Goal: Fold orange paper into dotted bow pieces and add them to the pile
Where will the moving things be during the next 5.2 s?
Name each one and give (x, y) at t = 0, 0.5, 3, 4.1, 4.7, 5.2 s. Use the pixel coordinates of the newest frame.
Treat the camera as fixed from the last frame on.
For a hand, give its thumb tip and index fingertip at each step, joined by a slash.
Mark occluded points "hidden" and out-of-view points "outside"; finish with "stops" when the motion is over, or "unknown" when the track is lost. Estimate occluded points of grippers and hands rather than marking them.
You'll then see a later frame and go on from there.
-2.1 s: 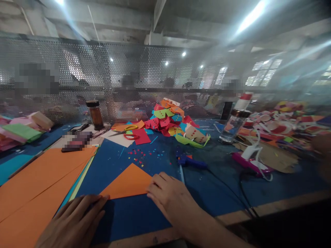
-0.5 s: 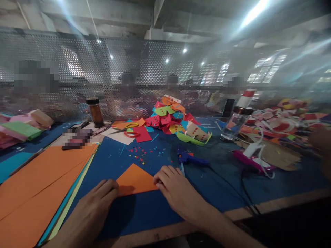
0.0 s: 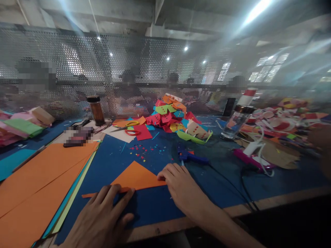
left hand: (128, 212)/(135, 197) (131, 212)/(135, 194) (124, 187)/(133, 189) unknown
right hand: (168, 180)/(158, 181) (141, 203)/(137, 191) (157, 181)/(157, 186) (158, 176)/(158, 185) (157, 182)/(155, 186) (156, 183)/(155, 186)

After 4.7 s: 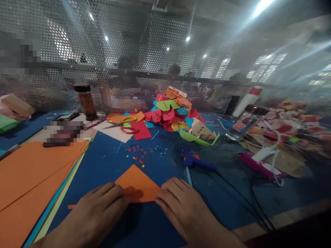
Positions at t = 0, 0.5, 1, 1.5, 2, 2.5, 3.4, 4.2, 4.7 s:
folded orange paper: (136, 186) (135, 186) (133, 186) (120, 176) (122, 196) (122, 199) (129, 201) (132, 199) (129, 198)
left hand: (126, 206)/(133, 208) (125, 205)/(130, 208) (117, 203)/(122, 207) (107, 176)/(106, 171) (116, 177)/(114, 165) (120, 182)/(118, 180) (124, 187)/(129, 193) (121, 226)/(131, 205) (116, 239)/(131, 209)
right hand: (160, 198)/(157, 202) (158, 198)/(157, 202) (154, 200)/(155, 205) (144, 195)/(144, 194) (139, 159)/(141, 154) (158, 160)/(161, 165) (135, 209)/(139, 207) (136, 203)/(141, 199) (135, 211)/(133, 208)

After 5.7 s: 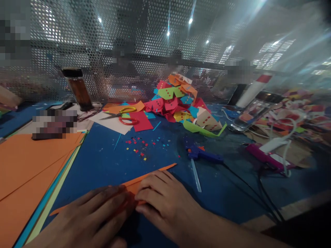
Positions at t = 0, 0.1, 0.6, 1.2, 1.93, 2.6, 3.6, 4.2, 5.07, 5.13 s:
folded orange paper: (131, 192) (132, 193) (130, 194) (135, 196) (133, 196) (134, 197) (136, 196) (140, 194) (133, 200) (133, 200)
left hand: (120, 243)/(133, 206) (121, 242)/(133, 206) (123, 245)/(133, 206) outside/(133, 209) (126, 247)/(130, 211) (118, 245)/(121, 216) outside/(131, 214) (117, 244)/(134, 213) outside/(135, 215) outside/(135, 216)
right hand: (138, 207)/(136, 204) (138, 207)/(136, 204) (139, 203)/(137, 201) (160, 204)/(146, 196) (149, 210)/(138, 212) (149, 211)/(138, 214) (146, 223)/(143, 218) (159, 217)/(150, 211) (137, 189)/(137, 186) (134, 190)/(137, 184)

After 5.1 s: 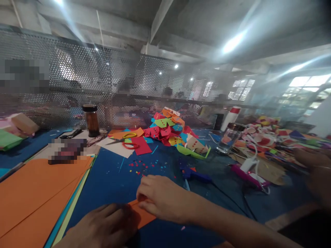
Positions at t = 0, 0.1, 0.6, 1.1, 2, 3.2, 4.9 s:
folded orange paper: (138, 214) (138, 214) (141, 214) (140, 214) (121, 184) (117, 183) (116, 183)
red and yellow scissors: (123, 141) (123, 141) (123, 141) (123, 141) (123, 141) (122, 140) (170, 128)
left hand: outside/(141, 227) outside/(140, 228) (132, 240)/(143, 229) (127, 227)/(134, 218) (117, 181)/(108, 186) (116, 179)/(115, 180) (117, 178)/(113, 180)
right hand: (140, 206)/(140, 203) (138, 207)/(140, 202) (136, 205)/(140, 199) (138, 201)/(137, 199) (136, 177)/(143, 177) (131, 141)/(132, 137) (171, 121)/(161, 132)

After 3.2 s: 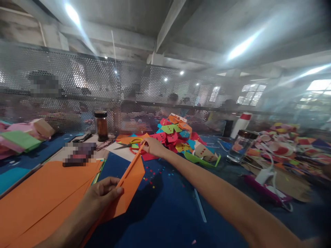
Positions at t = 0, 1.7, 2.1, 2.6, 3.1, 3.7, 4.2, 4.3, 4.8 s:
folded orange paper: (126, 189) (125, 188) (127, 185) (135, 195) (138, 200) (126, 181) (120, 171) (119, 171) (122, 177)
red and yellow scissors: (130, 145) (178, 135) (174, 151) (162, 171) (161, 170) (160, 175) (162, 188) (161, 189) (159, 192)
left hand: (126, 185)/(124, 186) (127, 184)/(122, 186) (126, 183)/(122, 184) (136, 194)/(132, 193) (135, 201)/(132, 203) (126, 184)/(121, 186) (119, 176)/(114, 176) (118, 175)/(114, 176) (123, 180)/(112, 180)
right hand: (138, 147)/(139, 143) (180, 128)/(169, 139) (173, 159)/(168, 165) (147, 188)/(157, 179) (147, 191)/(157, 180) (156, 194)/(157, 192) (162, 205)/(172, 205) (162, 206)/(173, 206) (163, 208)/(174, 209)

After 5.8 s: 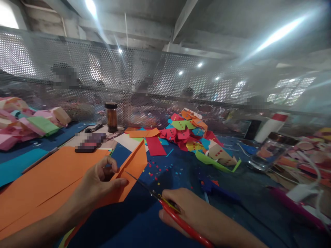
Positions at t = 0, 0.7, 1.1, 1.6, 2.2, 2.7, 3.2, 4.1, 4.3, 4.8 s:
folded orange paper: (127, 175) (127, 175) (126, 175) (126, 176) (125, 175) (120, 170) (129, 188) (137, 208) (137, 217) (142, 221)
red and yellow scissors: (159, 197) (158, 198) (159, 199) (159, 200) (157, 199) (176, 165) (166, 157) (150, 145) stops
left hand: (128, 177)/(113, 173) (127, 176)/(113, 172) (127, 177)/(113, 173) (128, 177)/(116, 170) (129, 177)/(123, 172) (126, 173)/(120, 165) (130, 194)/(127, 181) (141, 212)/(139, 195) (141, 221)/(143, 202) (134, 219)/(139, 225)
right hand: (166, 215)/(176, 219) (166, 211)/(174, 218) (167, 213)/(176, 219) (167, 211)/(173, 218) (166, 213)/(173, 220) (175, 174)/(185, 175) unknown

